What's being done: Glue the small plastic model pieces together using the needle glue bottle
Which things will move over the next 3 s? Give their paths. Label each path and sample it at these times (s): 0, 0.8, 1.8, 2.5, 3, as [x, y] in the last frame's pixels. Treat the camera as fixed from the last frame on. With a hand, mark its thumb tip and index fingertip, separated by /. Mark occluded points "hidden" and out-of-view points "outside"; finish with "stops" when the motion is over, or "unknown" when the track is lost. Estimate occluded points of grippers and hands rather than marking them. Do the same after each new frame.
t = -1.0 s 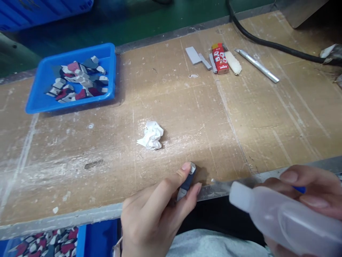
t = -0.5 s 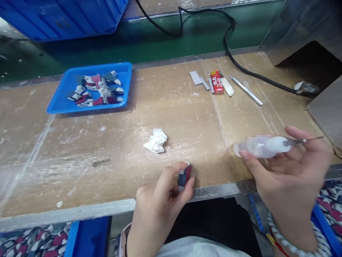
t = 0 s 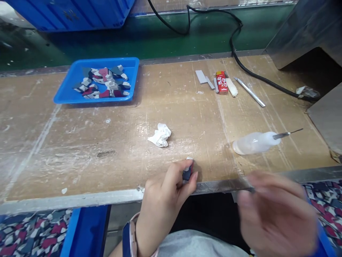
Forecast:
small navy, maroon and white model piece: [187, 172] [199, 205] [210, 220] [203, 186] [196, 171]
left hand: [192, 175]/[190, 167] [198, 217]/[219, 190] [196, 196]/[219, 196] [199, 166]/[211, 164] [194, 159]/[198, 146]
right hand: [238, 186]/[263, 182] [209, 201]/[189, 187] [211, 195]/[190, 205] [204, 176]/[186, 190] [206, 151]/[189, 176]

